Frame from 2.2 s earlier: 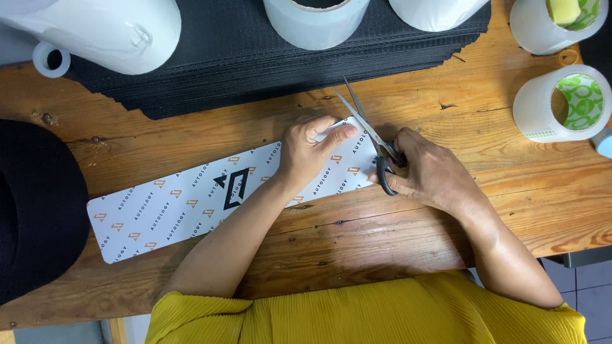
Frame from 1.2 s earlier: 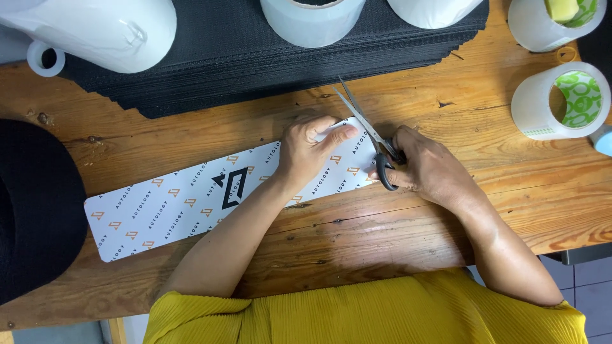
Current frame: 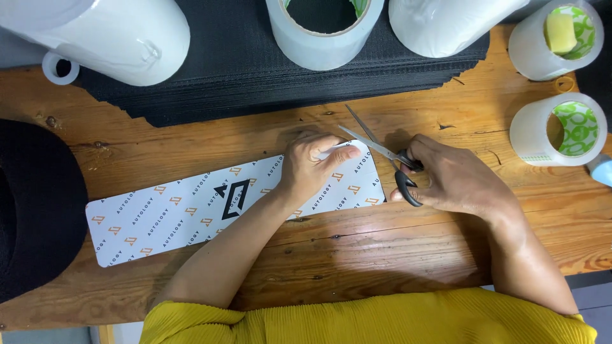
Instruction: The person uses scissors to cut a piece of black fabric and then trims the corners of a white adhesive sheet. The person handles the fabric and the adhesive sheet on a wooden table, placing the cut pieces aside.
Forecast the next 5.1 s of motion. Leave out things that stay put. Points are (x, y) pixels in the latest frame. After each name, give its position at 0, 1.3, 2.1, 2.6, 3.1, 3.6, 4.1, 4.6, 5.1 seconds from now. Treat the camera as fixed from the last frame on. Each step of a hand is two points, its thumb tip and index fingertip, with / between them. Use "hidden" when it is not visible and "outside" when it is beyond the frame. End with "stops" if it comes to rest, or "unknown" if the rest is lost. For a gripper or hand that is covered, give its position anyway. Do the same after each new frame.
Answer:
black-handled scissors: (387, 154) (381, 156) (381, 156) (382, 155) (384, 153) (387, 153) (390, 153) (408, 139) (395, 154)
left hand: (358, 150)/(320, 164) (360, 151)/(344, 157) (360, 150)/(326, 165) (359, 148)/(323, 163) (360, 149)/(337, 162) (362, 154)/(337, 161) (361, 154)/(347, 156) (361, 152)/(328, 163) (361, 152)/(325, 164)
right hand: (394, 197)/(414, 175) (394, 193)/(416, 177) (393, 193)/(415, 174) (391, 189)/(416, 171) (390, 192)/(421, 166) (395, 192)/(424, 166) (403, 181)/(430, 168) (415, 179)/(429, 165) (407, 195)/(426, 173)

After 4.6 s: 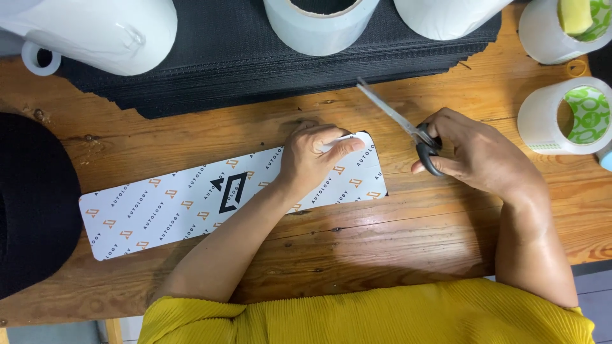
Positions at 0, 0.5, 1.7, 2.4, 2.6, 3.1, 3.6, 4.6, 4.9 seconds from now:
black-handled scissors: (410, 128) (397, 144) (393, 146) (390, 145) (390, 146) (392, 145) (395, 146) (416, 124) (406, 128)
left hand: (362, 143)/(327, 155) (362, 142)/(323, 156) (363, 145)/(329, 157) (364, 146)/(334, 157) (362, 145)/(342, 153) (363, 144)/(325, 158) (364, 148)/(345, 156) (363, 139)/(318, 152) (350, 128)/(314, 145)
right hand: (417, 170)/(432, 155) (409, 187)/(429, 163) (407, 187)/(426, 165) (404, 188)/(423, 164) (411, 181)/(429, 164) (407, 183)/(432, 161) (413, 181)/(436, 159) (427, 164)/(439, 150) (411, 171)/(427, 154)

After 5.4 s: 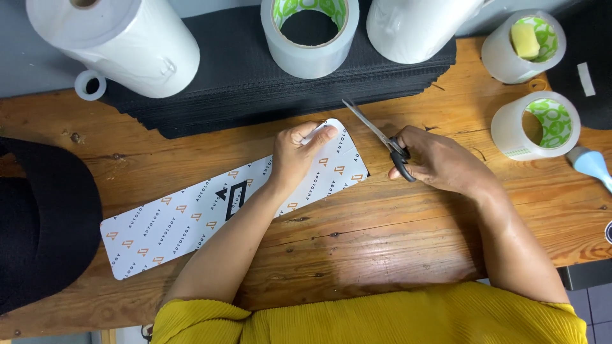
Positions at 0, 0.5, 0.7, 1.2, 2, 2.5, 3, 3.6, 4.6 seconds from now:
black-handled scissors: (386, 141) (386, 130) (376, 133) (378, 130) (373, 155) (362, 159) (359, 157) stops
left hand: (333, 131)/(326, 143) (324, 117)/(319, 125) (324, 116)/(317, 121) (325, 117)/(318, 124) (312, 105)/(310, 114) (307, 104)/(306, 113) stops
right hand: (389, 178)/(396, 156) (369, 164)/(377, 157) (362, 161)/(372, 156) (363, 151)/(372, 149) (361, 186)/(375, 172) (350, 191)/(370, 176) (349, 191)/(367, 176) (345, 190)/(361, 176) (346, 187)/(370, 177)

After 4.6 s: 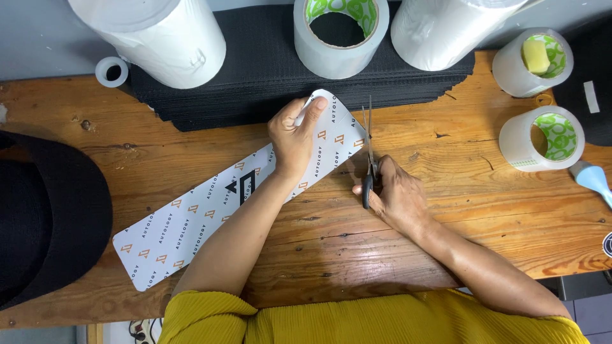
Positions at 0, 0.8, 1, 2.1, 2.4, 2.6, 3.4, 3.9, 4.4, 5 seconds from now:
black-handled scissors: (370, 156) (370, 156) (370, 156) (369, 157) (380, 160) (411, 139) (374, 162) (372, 158) stops
right hand: (357, 188)/(380, 179) (357, 188)/(374, 178) (357, 189)/(373, 178) (357, 189)/(378, 178) (364, 184)/(375, 175) (384, 169)/(395, 161) (363, 197)/(386, 179) stops

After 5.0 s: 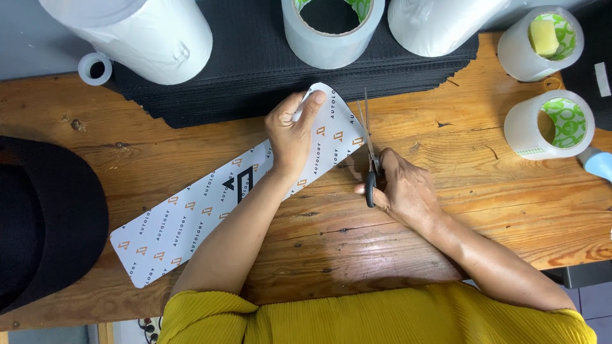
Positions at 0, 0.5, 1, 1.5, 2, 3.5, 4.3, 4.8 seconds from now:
black-handled scissors: (370, 150) (370, 149) (406, 133) (427, 129) (417, 144) (403, 127) (439, 118) (409, 136)
left hand: (320, 95)/(320, 104) (319, 95)/(319, 103) (321, 96)/(320, 106) (332, 102)/(329, 113) (342, 111)/(337, 122) (348, 112)/(339, 119) (352, 122)/(318, 142) (356, 127)/(322, 143)
right hand: (359, 190)/(383, 173) (364, 186)/(383, 176) (383, 175)/(393, 152) (387, 149)/(383, 143) (385, 169)/(376, 153) (381, 150)/(391, 147) (453, 138)/(458, 115) (427, 156)/(433, 138)

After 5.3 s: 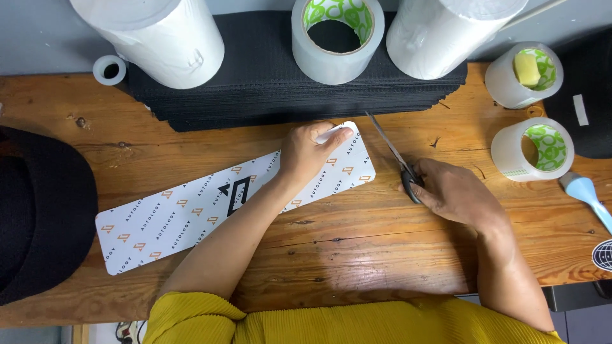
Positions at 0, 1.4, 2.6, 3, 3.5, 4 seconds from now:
black-handled scissors: (399, 160) (424, 149) stops
white printed adhesive sheet with black fabric backing: (238, 194) (250, 199) (256, 177) (207, 169) (232, 182) (251, 201)
left hand: (350, 131)/(313, 146) (363, 151)/(354, 156) (269, 150)/(271, 152) (137, 151)/(158, 138) (179, 187)/(185, 170) (219, 226)/(229, 215)
right hand: (407, 188)/(416, 185) (374, 166)/(379, 182) (395, 145)/(384, 122) (304, 236)/(302, 201) (322, 200)/(329, 203) (323, 185)/(330, 191)

